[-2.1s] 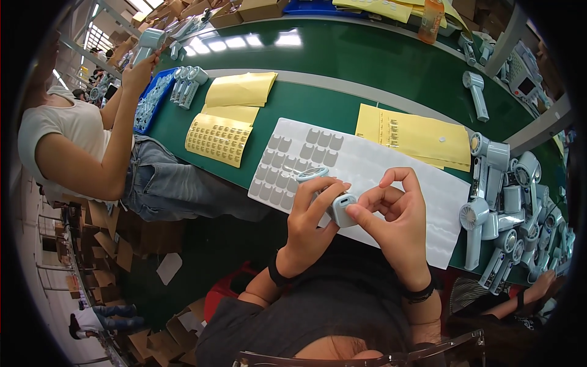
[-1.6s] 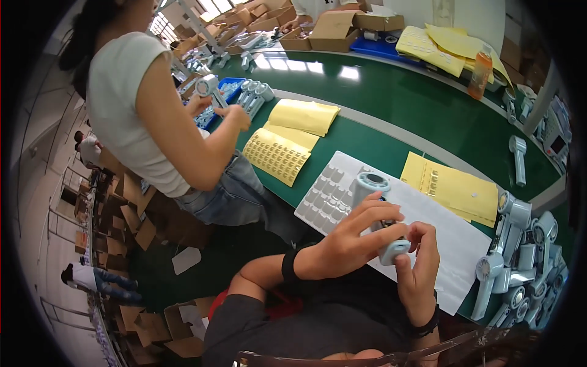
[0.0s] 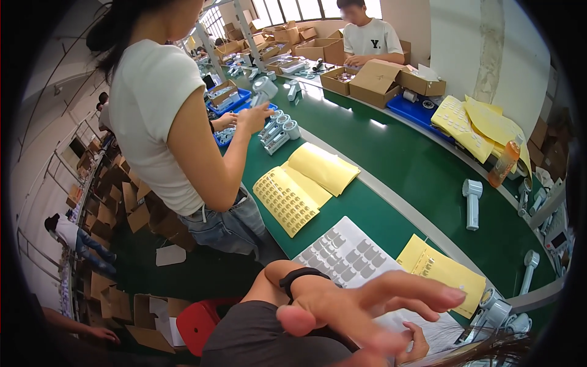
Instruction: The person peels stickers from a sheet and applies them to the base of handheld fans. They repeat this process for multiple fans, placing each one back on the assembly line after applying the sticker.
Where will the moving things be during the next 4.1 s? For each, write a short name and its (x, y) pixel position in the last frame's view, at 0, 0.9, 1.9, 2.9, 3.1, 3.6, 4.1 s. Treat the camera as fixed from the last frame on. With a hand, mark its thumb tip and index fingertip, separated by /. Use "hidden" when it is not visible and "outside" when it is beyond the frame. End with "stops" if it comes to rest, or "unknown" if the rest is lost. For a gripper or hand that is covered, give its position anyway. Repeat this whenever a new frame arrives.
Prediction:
light blue handheld fan: (277, 133) hidden hidden (335, 198) (314, 219) (291, 221) (283, 217)
light blue handheld fan: (283, 137) (283, 137) (297, 139) (352, 226) (333, 245) (306, 245) (298, 239)
bunch of yellow backing sheets: (323, 169) (323, 169) (323, 169) (323, 169) (388, 206) (391, 199) (336, 179)
left hand: (284, 273)/(369, 360) outside (288, 155)/(276, 132) (337, 241)/(318, 203) (324, 260)/(303, 224) (304, 263)/(282, 229) (303, 264)/(282, 230)
right hand: (397, 338)/(406, 324) (404, 333)/(412, 321) (407, 344)/(415, 333) (397, 294)/(402, 283) (398, 237)/(397, 226) (384, 215)/(378, 207) (317, 179)/(321, 182)

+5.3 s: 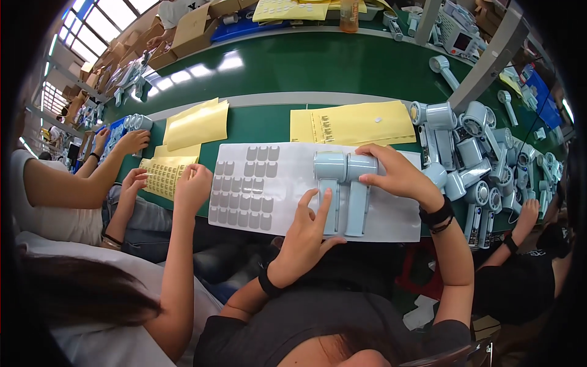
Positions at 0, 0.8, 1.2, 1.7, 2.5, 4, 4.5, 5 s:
small label sticker: hidden hidden hidden (328, 122) (366, 225) (359, 226) (359, 226) hidden
left hand: (337, 237)/(329, 190) (310, 129)/(319, 117) (325, 147)/(330, 133) (328, 150)/(334, 131) (327, 147)/(335, 132) (320, 150)/(332, 137) (316, 152)/(327, 140) (327, 143)/(338, 130)
right hand: (362, 180)/(359, 154) (380, 121)/(387, 120) (371, 118)/(378, 117) (332, 119)/(337, 119) (370, 228)/(377, 224) (329, 126)/(332, 125) (321, 122)/(326, 120) (359, 233)/(366, 224)

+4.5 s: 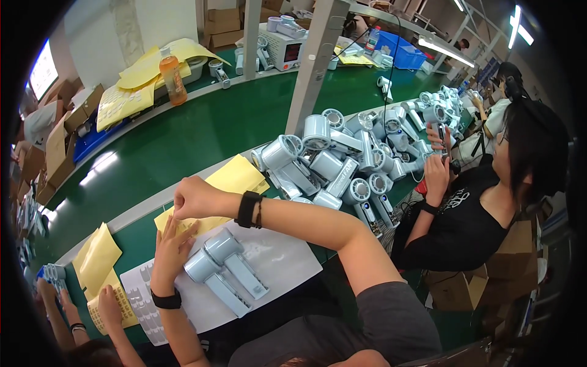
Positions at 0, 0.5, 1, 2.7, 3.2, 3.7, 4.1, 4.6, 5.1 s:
light blue handheld fan: (216, 280) (216, 280) (216, 280) (216, 280) (216, 280) (218, 269) (199, 312) (200, 345) (194, 339)
left hand: (193, 242)/(196, 226) (196, 230)/(199, 213) unknown
right hand: (180, 217)/(185, 211) (257, 300)/(256, 291) (252, 302)/(251, 295) unknown

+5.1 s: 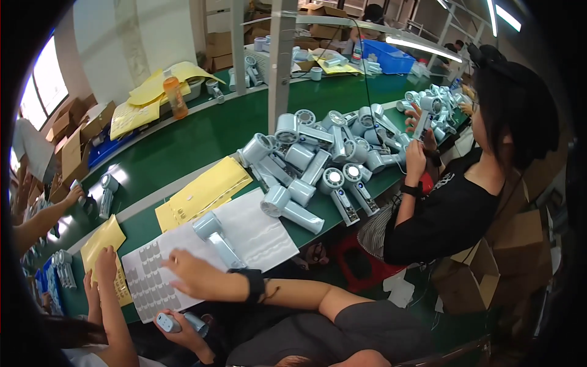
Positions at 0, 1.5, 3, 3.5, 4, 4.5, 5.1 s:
light blue handheld fan: (181, 323) (177, 310) (146, 314) (135, 286) (140, 288) (140, 285) (140, 246)
grey sticker: hidden hidden (176, 275) (151, 285) (152, 287) (155, 287) (166, 262)
left hand: (176, 314)/(166, 310) (187, 306)/(167, 296) (171, 298)/(139, 294) (163, 283)/(139, 271) (166, 283)/(142, 273) (170, 284)/(146, 272) (175, 260)/(157, 240)
right hand: (180, 278)/(173, 266) (176, 284)/(172, 276) (176, 270)/(173, 254) (148, 280)/(150, 257) (151, 283)/(151, 259) (156, 284)/(157, 264) (168, 257)/(163, 244)

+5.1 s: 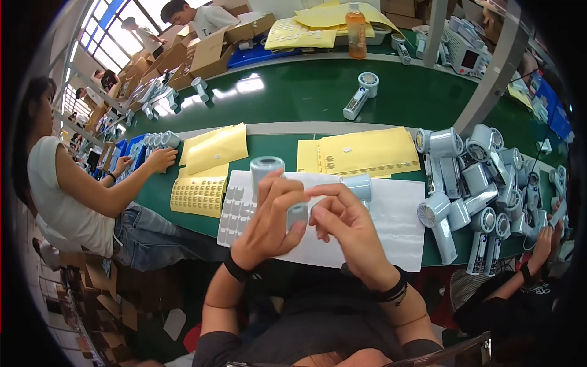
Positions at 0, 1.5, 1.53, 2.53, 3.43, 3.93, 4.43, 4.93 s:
light blue handheld fan: (278, 188) (204, 190) (184, 203) (164, 231) (214, 226) (241, 148) (302, 88) (369, 84)
left hand: (309, 219)/(302, 190) (255, 185)/(221, 189) (239, 195)/(202, 202) (236, 242)/(202, 223) (274, 234)/(259, 216) (271, 166)/(283, 149) (312, 107)/(324, 97) (352, 227)/(374, 227)
right hand: (310, 222)/(311, 201) (317, 253)/(313, 246) (305, 259)/(301, 252) (276, 248)/(275, 244) (263, 236)/(286, 204) (289, 235)/(300, 224) (277, 238)/(272, 227) (269, 233)/(269, 224)

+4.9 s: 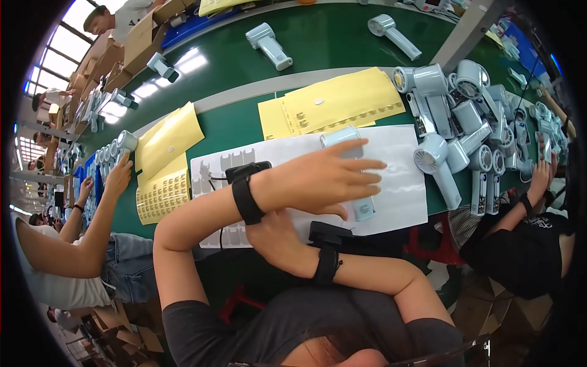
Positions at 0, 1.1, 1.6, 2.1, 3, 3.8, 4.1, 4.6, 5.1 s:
light blue handheld fan: (352, 170) (325, 144) hidden hidden (251, 33) (273, 25) stops
light blue handheld fan: hidden (109, 89) (109, 89) (109, 89) (109, 89) (149, 18) (210, 97) (268, 208) (219, 193)
left hand: (348, 191)/(375, 187) (321, 160)/(330, 128) unknown
right hand: (254, 218)/(251, 208) (351, 160)/(384, 129) (352, 159)/(386, 131) (355, 159)/(387, 132) (349, 169)/(354, 150) (351, 183)/(351, 164) (304, 181)/(301, 146) (273, 205)/(248, 181) (261, 180)/(257, 172)

